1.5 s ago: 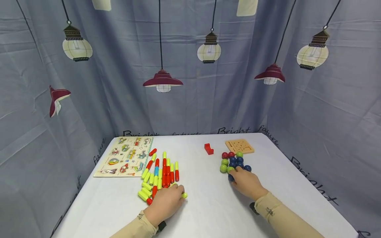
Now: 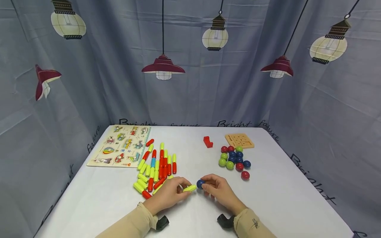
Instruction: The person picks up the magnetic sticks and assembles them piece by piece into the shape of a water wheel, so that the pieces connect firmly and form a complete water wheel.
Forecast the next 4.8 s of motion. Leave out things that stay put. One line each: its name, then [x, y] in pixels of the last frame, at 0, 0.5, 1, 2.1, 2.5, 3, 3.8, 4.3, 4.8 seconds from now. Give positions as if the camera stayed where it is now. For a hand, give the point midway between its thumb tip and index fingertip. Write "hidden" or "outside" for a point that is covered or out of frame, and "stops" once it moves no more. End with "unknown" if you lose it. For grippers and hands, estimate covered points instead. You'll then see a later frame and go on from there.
yellow magnetic stick: [190, 188] [195, 194] [196, 194] [200, 198] [213, 191] hidden hidden [211, 186] [210, 184]
yellow magnetic stick: hidden hidden [178, 178] [191, 186] [199, 189] [199, 195] [201, 201] [209, 200] [211, 199]
yellow magnetic stick: hidden hidden hidden hidden [177, 186] [179, 184] [192, 187] [194, 195] [196, 197]
left hand: [195, 192] [179, 181] [180, 181] [193, 187] [178, 186] [180, 186] [194, 189] [181, 177] [182, 175]

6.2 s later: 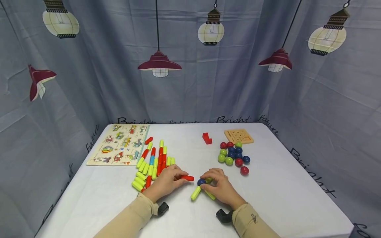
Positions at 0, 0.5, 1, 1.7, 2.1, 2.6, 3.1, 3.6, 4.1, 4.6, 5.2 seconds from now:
yellow magnetic stick: [208, 180] hidden hidden [199, 174] [194, 176] [193, 177] [194, 177] [193, 178] [193, 178] [192, 186] [191, 192]
yellow magnetic stick: [211, 195] hidden hidden [211, 182] [208, 176] [208, 172] [207, 173] [207, 172] [207, 172] [198, 174] [193, 176]
yellow magnetic stick: [195, 193] [200, 196] [203, 196] [208, 195] [209, 191] [211, 185] [211, 185] [212, 185] [212, 184] [210, 181] [207, 179]
red magnetic stick: [187, 178] [192, 187] [193, 189] [196, 193] [203, 193] [205, 194] [206, 194] [206, 195] [208, 194] [208, 191] [209, 187]
yellow magnetic stick: [173, 161] [175, 166] [178, 172] [189, 182] [193, 189] [194, 190] [195, 191] [196, 191] [196, 191] [204, 194] [204, 196]
red magnetic stick: hidden hidden hidden hidden hidden hidden [173, 173] [176, 172] [180, 170] [186, 178] [189, 182]
left hand: [192, 180] [186, 170] [184, 175] [194, 185] [184, 169] [178, 170] [176, 173] [178, 175] [185, 172] [191, 180] [196, 184]

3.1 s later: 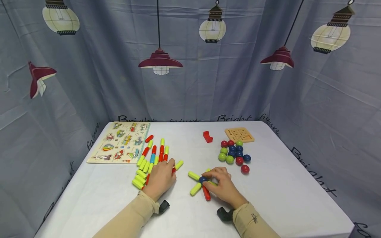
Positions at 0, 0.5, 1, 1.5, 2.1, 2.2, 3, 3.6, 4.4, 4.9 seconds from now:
yellow magnetic stick: [194, 176] [194, 177] [194, 176] [192, 184] [192, 190] [192, 190] [190, 190] [189, 190] hidden hidden
yellow magnetic stick: [208, 171] [208, 171] [207, 171] [198, 173] [194, 175] [193, 174] hidden hidden hidden [197, 169]
yellow magnetic stick: [212, 184] [212, 183] [213, 183] [210, 180] [207, 177] [206, 177] [205, 175] [202, 171] [203, 172] [206, 176]
red magnetic stick: [207, 193] [207, 193] [208, 193] [209, 189] [210, 186] [210, 185] [208, 184] [208, 179] [207, 180] [206, 185]
yellow magnetic stick: [196, 189] [196, 190] [197, 190] [205, 193] [204, 194] [204, 194] [200, 191] [202, 189] [201, 189] [196, 190]
red magnetic stick: [173, 171] [177, 170] [180, 169] [187, 177] [190, 180] [189, 181] hidden hidden hidden hidden
red magnetic ball: [245, 169] [245, 169] [245, 169] [245, 169] [245, 169] [245, 169] [238, 169] [233, 168] [217, 181] [216, 190]
left hand: [177, 171] [179, 174] [185, 170] [192, 179] [196, 183] [196, 183] [206, 181] stops
right hand: [206, 180] [206, 181] [206, 181] [206, 182] [205, 179] [211, 174] [239, 165] [238, 170] [232, 165] [231, 162]

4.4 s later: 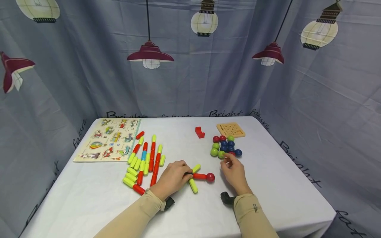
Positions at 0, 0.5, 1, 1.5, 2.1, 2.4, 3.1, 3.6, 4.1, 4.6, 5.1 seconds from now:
yellow magnetic stick: hidden [189, 166] [189, 165] [190, 165] [197, 171] [198, 171] [199, 173] [199, 174] [200, 173] [201, 174] [200, 181]
yellow magnetic stick: [196, 169] [199, 172] [198, 172] [198, 172] [200, 180] [199, 180] [199, 182] [199, 182] [199, 183] [198, 184] [193, 186]
red magnetic stick: [200, 177] [199, 181] [198, 180] [197, 181] [194, 186] [194, 188] [192, 187] [192, 188] [192, 188] [190, 186] [184, 185]
red magnetic stick: hidden hidden hidden hidden [185, 163] [185, 163] [188, 166] [188, 166] [189, 165] [192, 165] [197, 170]
red magnetic ball: [210, 177] [209, 186] [208, 186] [207, 187] [198, 196] [199, 196] [196, 199] [196, 199] [196, 200] [190, 199] [177, 195]
green magnetic ball: [221, 155] [221, 156] [213, 166] [208, 169] [209, 183] [210, 184] [209, 189] [209, 189] [209, 189] [206, 192] [197, 198]
red magnetic ball: [231, 156] [231, 156] [231, 156] [231, 156] [231, 156] [224, 160] [212, 168] [209, 169] [208, 169] [211, 173] [210, 186]
right hand: [224, 160] [224, 157] [218, 168] [212, 169] [235, 156] [227, 159] [216, 169] [213, 171] [213, 169] [216, 165] [215, 153]

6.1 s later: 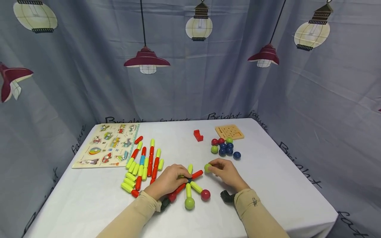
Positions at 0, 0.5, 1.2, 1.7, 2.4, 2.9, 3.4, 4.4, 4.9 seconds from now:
yellow magnetic stick: [190, 169] [190, 170] [191, 171] [197, 176] [200, 174] [199, 176] [201, 182] [194, 190] [195, 189]
yellow magnetic stick: [196, 187] [196, 187] [196, 188] [188, 190] [188, 190] [188, 191] [183, 191] hidden hidden
yellow magnetic stick: [189, 190] [189, 190] [188, 190] [180, 188] [182, 186] [181, 189] hidden hidden hidden
yellow magnetic stick: hidden hidden hidden hidden hidden hidden [196, 172] [201, 179] [200, 178]
red magnetic stick: [197, 175] [197, 176] [198, 177] [199, 184] [199, 185] [199, 186] [196, 190] [185, 191] [186, 191]
red magnetic ball: [172, 197] [172, 197] [171, 196] hidden hidden hidden hidden [188, 160] [188, 161]
green magnetic ball: [189, 204] [189, 203] [188, 203] [172, 196] hidden hidden hidden [172, 166] [177, 164]
red magnetic ball: [205, 195] [205, 195] [204, 196] [188, 203] [188, 203] [189, 204] [177, 201] hidden hidden
green magnetic ball: [208, 168] [206, 172] [207, 173] [209, 189] [209, 190] [210, 190] [203, 200] [181, 202] [182, 202]
blue magnetic ball: [237, 155] [237, 155] [228, 157] [212, 170] [209, 171] [208, 173] [211, 184] [201, 200] [203, 200]
blue magnetic ball: [229, 152] [229, 152] [229, 152] [229, 152] [229, 152] [230, 153] [224, 154] [212, 174] [210, 176]
right hand: [211, 168] [215, 162] [230, 157] [215, 169] [212, 171] [230, 154] [224, 154] [215, 174] [214, 173]

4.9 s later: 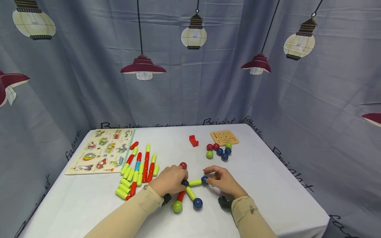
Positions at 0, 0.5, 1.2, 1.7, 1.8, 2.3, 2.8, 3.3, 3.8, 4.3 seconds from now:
blue magnetic ball: [185, 183] [192, 178] stops
red magnetic stick: [181, 195] [187, 187] stops
red magnetic ball: [183, 165] [190, 161] stops
green magnetic ball: [177, 206] [183, 198] stops
red magnetic stick: hidden hidden hidden [157, 180] [161, 185] [172, 188] [177, 191] stops
left hand: [191, 183] [169, 174] [160, 179] [162, 185] [168, 186] [177, 178] [178, 181] [182, 191] [183, 193] [179, 178]
right hand: [209, 177] [213, 171] [197, 174] [196, 179] stops

